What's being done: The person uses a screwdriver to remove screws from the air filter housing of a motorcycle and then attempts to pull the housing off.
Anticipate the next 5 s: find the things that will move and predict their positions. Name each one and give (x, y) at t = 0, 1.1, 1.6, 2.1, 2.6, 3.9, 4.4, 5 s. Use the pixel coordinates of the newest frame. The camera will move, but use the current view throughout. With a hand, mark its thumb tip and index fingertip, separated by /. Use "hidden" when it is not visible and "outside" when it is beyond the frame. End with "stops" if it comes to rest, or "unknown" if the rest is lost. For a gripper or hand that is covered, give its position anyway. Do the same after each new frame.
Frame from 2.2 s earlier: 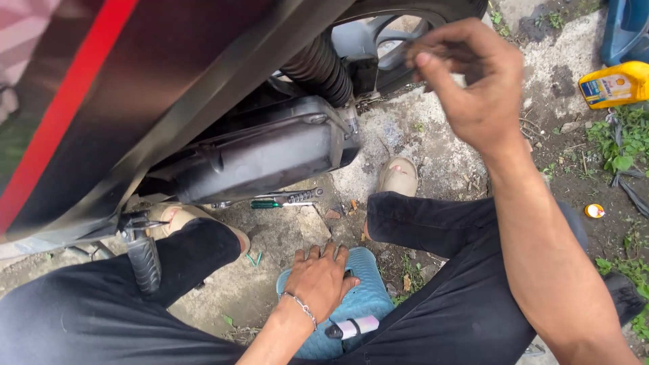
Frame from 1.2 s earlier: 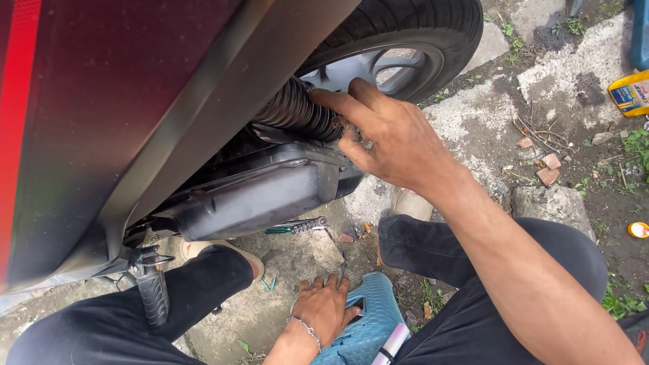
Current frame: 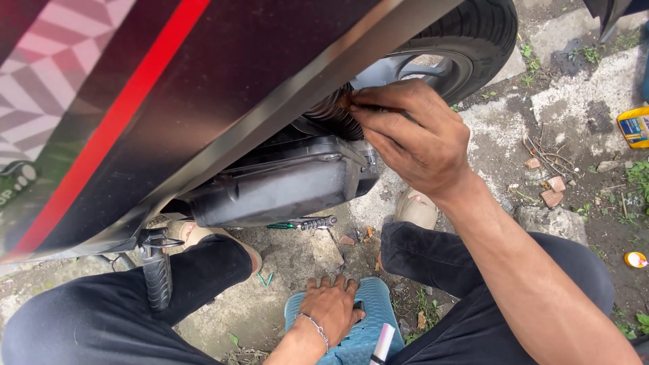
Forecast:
right hand: (357, 117)/(355, 114) (363, 118)/(363, 117) (352, 127)/(355, 126) (351, 133)/(353, 131) (383, 112)/(393, 104) (354, 130)/(359, 124) (351, 127)/(351, 123) (357, 114)/(359, 111)

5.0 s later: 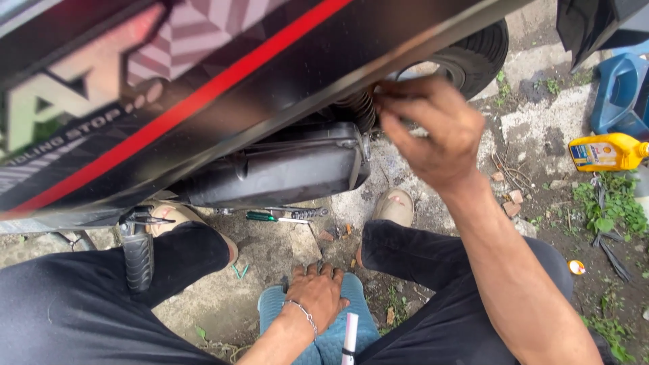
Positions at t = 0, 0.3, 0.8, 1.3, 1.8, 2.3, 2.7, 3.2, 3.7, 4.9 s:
left hand: (347, 299)/(338, 270) (347, 299)/(338, 269) (348, 299)/(338, 268) (348, 303)/(339, 270) (350, 303)/(340, 277) (350, 304)/(341, 276) (350, 305)/(340, 277) (346, 301)/(335, 276) (349, 302)/(339, 274) (357, 308)/(348, 279)
right hand: (376, 102)/(379, 99) (376, 105)/(380, 103) (376, 124)/(383, 118) (374, 113)/(376, 110) (349, 122)/(351, 118) (350, 126)/(348, 117) (344, 123)/(348, 116) (401, 108)/(410, 105) (365, 114)/(368, 103) (355, 105)/(360, 107)

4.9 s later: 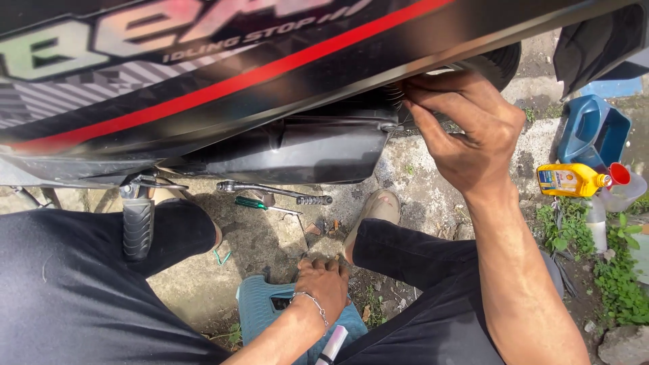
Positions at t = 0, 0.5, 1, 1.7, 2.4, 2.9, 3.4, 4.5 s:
left hand: (348, 300)/(340, 271) (349, 299)/(344, 272) (344, 298)/(337, 271) (342, 295)/(338, 274) (339, 292)/(333, 267) (382, 241)/(383, 225) (434, 115)/(377, 92) (409, 126)/(390, 85)
right hand: (408, 91)/(414, 93) (385, 91)/(392, 99) (396, 90)/(396, 100) (390, 88)/(393, 99) (411, 92)/(419, 98) (472, 96)/(475, 101) (467, 108)/(472, 111) (448, 79)/(445, 67)

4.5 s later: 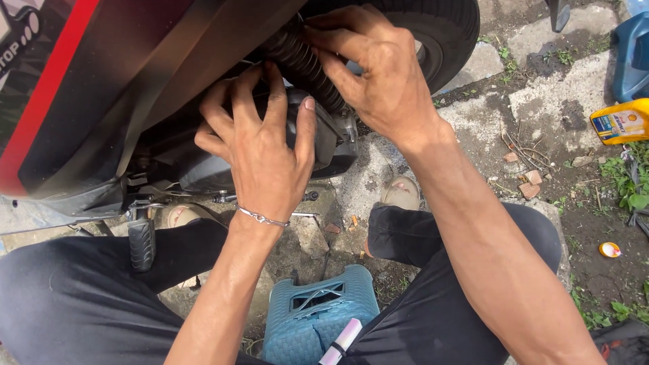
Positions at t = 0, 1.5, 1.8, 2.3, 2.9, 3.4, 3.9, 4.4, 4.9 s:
left hand: (309, 102)/(277, 68) (316, 109)/(284, 76) (363, 89)/(319, 70) (368, 51)/(353, 80) (335, 79)/(310, 86) (283, 106)/(292, 86) (280, 113)/(295, 79) (284, 109)/(301, 76) (280, 115)/(299, 71)
right hand: (313, 45)/(305, 34) (364, 69)/(357, 58) (382, 121)/(372, 111) (379, 93)/(371, 74) (334, 72)/(325, 56) (312, 67)/(314, 65) (346, 66)/(344, 60) (319, 66)/(318, 64) (325, 66)/(324, 63)

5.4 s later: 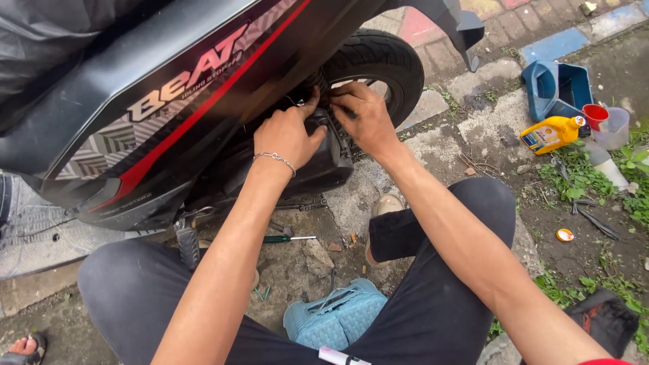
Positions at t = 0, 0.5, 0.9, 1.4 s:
right hand: (331, 103)/(330, 101) (330, 102)/(330, 101) (327, 110)/(327, 106) (362, 83)/(364, 80)

